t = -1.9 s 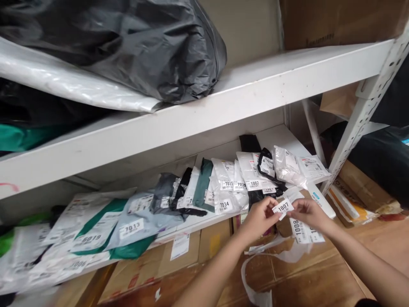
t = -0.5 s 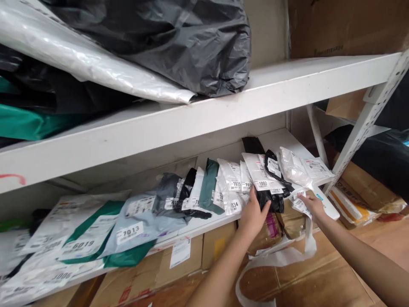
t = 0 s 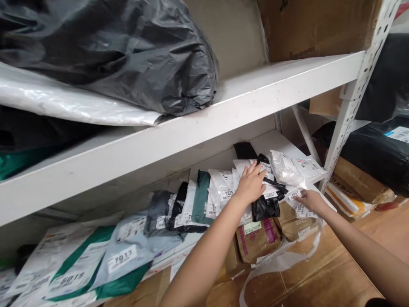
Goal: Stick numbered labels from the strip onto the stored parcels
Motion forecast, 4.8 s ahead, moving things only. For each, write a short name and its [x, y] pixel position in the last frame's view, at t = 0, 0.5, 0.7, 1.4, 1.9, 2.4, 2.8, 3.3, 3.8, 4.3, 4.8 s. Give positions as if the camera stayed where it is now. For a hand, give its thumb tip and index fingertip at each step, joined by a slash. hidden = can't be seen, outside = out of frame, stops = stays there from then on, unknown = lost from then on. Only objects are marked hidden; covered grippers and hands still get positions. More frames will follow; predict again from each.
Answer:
strip of numbered labels: [307, 213] [302, 243] [301, 245] [299, 245] [299, 246] [302, 246] [311, 231] [316, 222] [311, 237] [303, 244] [290, 241]
left hand: [263, 184]/[265, 178] [260, 183]/[263, 178] [258, 180]/[261, 177] [258, 179]/[259, 179] [257, 181]/[260, 182] [259, 179]/[261, 176] [255, 178]/[264, 176] [275, 179]/[281, 173] [277, 182]/[285, 176] [279, 178]/[290, 172] [278, 173]/[289, 172]
right hand: [294, 198]/[301, 204] [274, 190]/[270, 179] [275, 193]/[270, 180] [272, 194]/[267, 177] [270, 194]/[266, 179] [272, 197]/[265, 180] [285, 187]/[289, 171] [302, 192]/[307, 194] [294, 201]/[296, 201] [295, 199]/[293, 201] [286, 187]/[285, 190]

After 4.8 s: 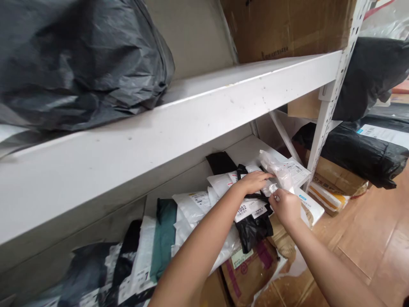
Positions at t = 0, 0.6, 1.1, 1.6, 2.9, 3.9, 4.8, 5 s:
strip of numbered labels: [291, 260] [306, 242] [306, 221] [292, 225] [316, 217] [321, 213] [317, 215] [318, 215]
number label 1008: hidden hidden [290, 181] [268, 186] hidden [267, 184] stops
number label 1009: hidden hidden [297, 190] [281, 194] [301, 177] [293, 177] [299, 172] [298, 172]
number label 1003: hidden hidden hidden [280, 208] [301, 191] [302, 187] hidden hidden
left hand: [265, 182]/[276, 178] [265, 188]/[270, 190] [274, 178]/[277, 188] [270, 183]/[264, 185] [291, 175]/[290, 178] [288, 177]/[286, 176] [288, 182]/[291, 174] [293, 178]/[294, 178]
right hand: [276, 196]/[275, 200] [270, 212]/[270, 211] [288, 187]/[284, 185] [272, 185]/[276, 196] [297, 179]/[292, 182] [302, 191]/[301, 191] [300, 181]/[294, 172] [300, 180]/[295, 171]

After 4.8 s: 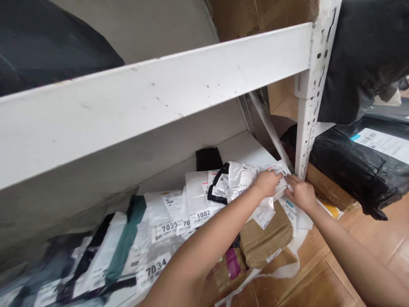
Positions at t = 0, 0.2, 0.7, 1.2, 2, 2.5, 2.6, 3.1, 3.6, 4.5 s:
strip of numbered labels: [300, 230] [300, 231] [297, 234] [297, 235] [298, 235] [297, 232] [298, 229] [373, 305] hidden hidden
pale pink plastic parcel: [246, 182] [246, 182] [246, 182] [246, 182] [246, 181] [245, 180] [245, 180] [247, 168] hidden hidden
small flat white parcel: [280, 175] [278, 176] [277, 176] [275, 176] [273, 178] [268, 181] [268, 182] [283, 163] hidden hidden
number label 1009: [281, 182] [280, 182] [275, 181] [270, 181] [270, 181] [270, 181] [270, 181] [270, 181] hidden hidden
left hand: [273, 189]/[278, 180] [278, 186]/[280, 185] [271, 187]/[278, 186] [267, 202]/[266, 182] [265, 192]/[259, 176] [266, 194]/[262, 173] [265, 193]/[265, 176] outside/[361, 247] unknown
right hand: [288, 189]/[283, 178] [288, 188]/[284, 177] [284, 188]/[280, 181] [284, 189]/[278, 181] [290, 193]/[277, 183] [279, 187]/[272, 182] [279, 188]/[272, 183] [372, 231]/[356, 220] unknown

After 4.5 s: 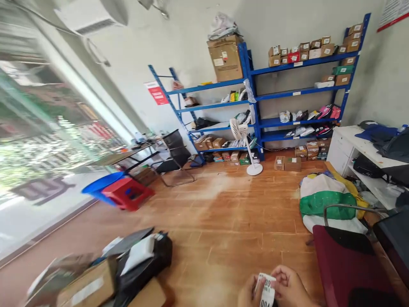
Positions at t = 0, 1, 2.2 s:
strip of numbered labels: [265, 292] [275, 150] [277, 164]
number label 1003: [267, 283] [277, 149] [292, 157]
right hand: [270, 283]/[271, 281] [279, 145]/[278, 150] [292, 155]/[293, 157]

